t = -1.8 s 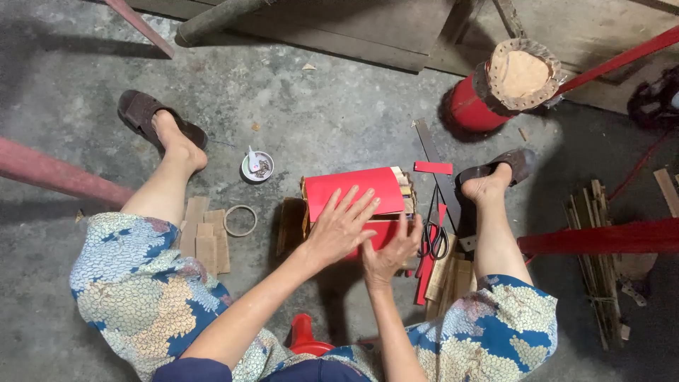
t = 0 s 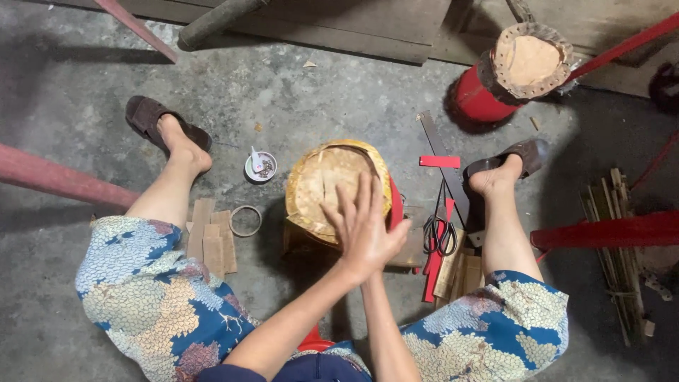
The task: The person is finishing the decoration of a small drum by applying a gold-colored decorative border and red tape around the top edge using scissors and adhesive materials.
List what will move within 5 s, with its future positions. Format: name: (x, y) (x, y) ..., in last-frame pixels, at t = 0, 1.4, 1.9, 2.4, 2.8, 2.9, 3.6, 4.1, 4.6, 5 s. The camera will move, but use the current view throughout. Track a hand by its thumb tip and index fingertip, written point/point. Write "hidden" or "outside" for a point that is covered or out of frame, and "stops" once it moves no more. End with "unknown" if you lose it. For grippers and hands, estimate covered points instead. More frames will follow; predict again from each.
small drum with gold trim: (339, 194) (358, 195) stops
large red paper sheet: (396, 204) (366, 249) (366, 253) (366, 252) (359, 250) (359, 251) (401, 239) stops
left hand: (407, 223)/(379, 177) (357, 248)/(353, 222) (356, 250)/(341, 238) (363, 249)/(334, 226) (371, 246)/(335, 227) (371, 245)/(335, 227) (385, 238)/(331, 222) (384, 237)/(331, 223) (383, 237)/(331, 224) (380, 241)/(330, 221)
right hand: (466, 163)/(467, 167) (394, 235)/(408, 221) (399, 237)/(401, 239) (398, 239)/(399, 241) (395, 241)/(397, 242) (395, 240)/(397, 242) (394, 242)/(394, 245) stops

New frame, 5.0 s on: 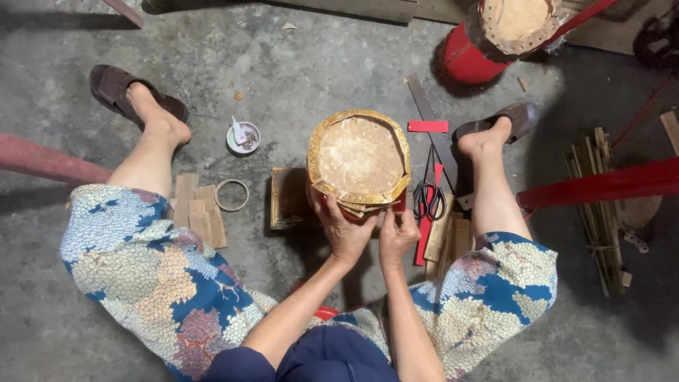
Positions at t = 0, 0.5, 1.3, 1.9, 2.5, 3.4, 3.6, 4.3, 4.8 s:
large red paper sheet: (396, 204) (395, 206) (371, 212) (374, 212) (369, 217) (354, 219) (354, 219) (363, 222) (357, 220)
left hand: (379, 208)/(331, 187) (383, 209)/(333, 191) (373, 211)/(336, 189) (373, 210)/(339, 188) (362, 220)/(344, 196) (373, 219)/(336, 192) (373, 222)/(340, 194) (363, 220)/(359, 188) (374, 211)/(363, 187)
right hand: (390, 210)/(391, 215) (390, 211)/(387, 215) (397, 224)/(386, 206) (401, 218)/(393, 206) (414, 187)/(408, 178) (395, 199)/(396, 184) (385, 202)/(395, 192) (374, 196)/(385, 191) (379, 194)/(383, 193)

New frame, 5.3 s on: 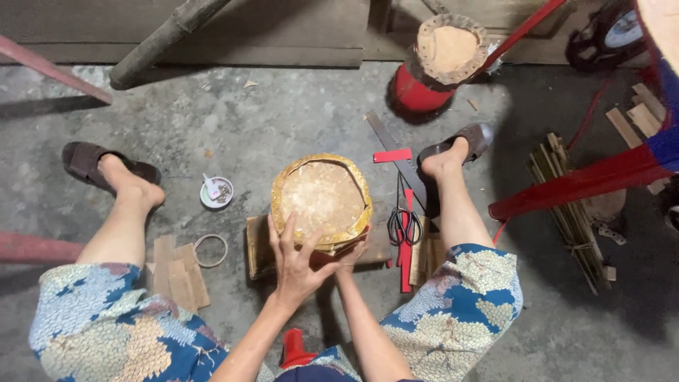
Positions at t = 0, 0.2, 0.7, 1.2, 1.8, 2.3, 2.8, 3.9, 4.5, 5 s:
small drum with gold trim: (320, 203) (321, 206) (322, 204) (322, 210) (316, 221) (316, 222) (319, 225) (317, 223) (324, 221) (320, 228)
left hand: (344, 263)/(324, 230) (299, 226)/(269, 200) (271, 173)/(279, 177) (268, 195)/(284, 190) (256, 185)/(275, 176) (301, 188)/(311, 172) (331, 182)/(337, 175) (332, 176)/(339, 167) (194, 195)/(206, 184) (297, 181)/(303, 178)
right hand: (356, 233)/(365, 222) (354, 227)/(366, 215) (363, 227)/(365, 212) (369, 218)/(365, 210) (375, 215)/(366, 212) (376, 211)/(364, 213) (374, 212)/(362, 210) (369, 211)/(356, 209) (364, 219)/(366, 208) (363, 222)/(359, 209)

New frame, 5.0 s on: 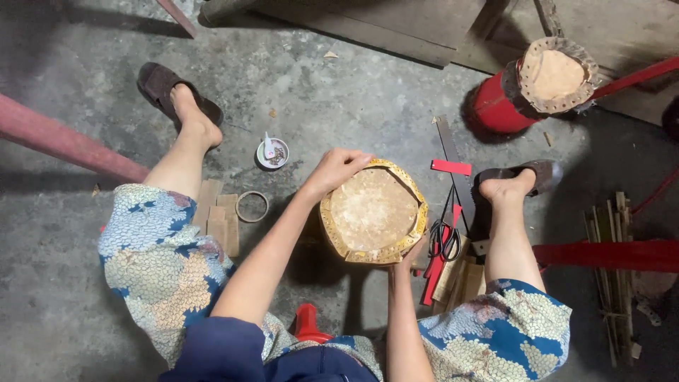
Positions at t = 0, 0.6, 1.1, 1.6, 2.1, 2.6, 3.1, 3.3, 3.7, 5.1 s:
large red paper sheet: hidden hidden hidden hidden hidden (380, 264) (322, 253) stops
left hand: (370, 160)/(373, 158) (387, 164)/(380, 161) (387, 170)/(384, 165) (384, 164)/(383, 165) (378, 166)/(382, 160) (381, 166)/(388, 155) (378, 167)/(387, 157) (377, 169)/(387, 158) (379, 170)/(383, 163) (373, 168)/(375, 172)
right hand: (414, 217)/(410, 203) (417, 220)/(410, 208) (418, 223)/(409, 213) (387, 209)/(406, 215) (394, 210)/(410, 217) (441, 213)/(423, 192) (418, 203)/(421, 191) (415, 201)/(419, 188) (394, 184)/(394, 168) (396, 181)/(386, 174)

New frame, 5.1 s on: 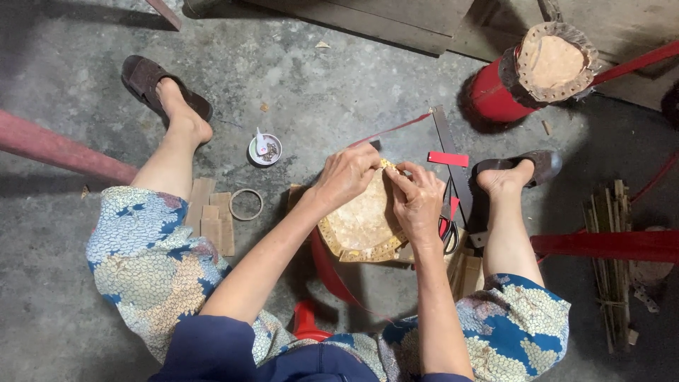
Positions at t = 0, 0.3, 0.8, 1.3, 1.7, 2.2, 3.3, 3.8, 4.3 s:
left hand: (370, 168)/(372, 172) (372, 171)/(374, 173) (373, 172)/(376, 173) (371, 173)/(375, 173) (371, 175)/(376, 172) (378, 176)/(379, 173) (397, 164)/(407, 160) (396, 178)/(401, 170) (396, 173)/(401, 171)
right hand: (395, 180)/(384, 174) (392, 182)/(385, 170) (427, 184)/(426, 166) (403, 188)/(411, 183) (399, 180)/(408, 176) (397, 184)/(406, 181) (402, 175)/(404, 171) stops

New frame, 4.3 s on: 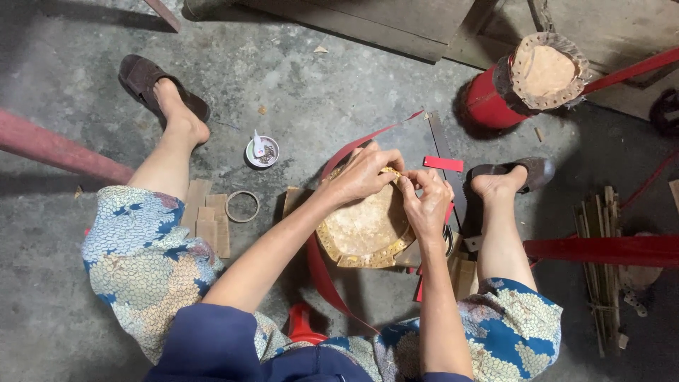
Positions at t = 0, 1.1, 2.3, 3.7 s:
left hand: (393, 177)/(398, 175) (391, 169)/(393, 172) (371, 168)/(370, 164) (395, 187)/(400, 175)
right hand: (401, 178)/(402, 176) (413, 176)/(414, 172) (393, 181)/(400, 174) (401, 195)/(411, 185)

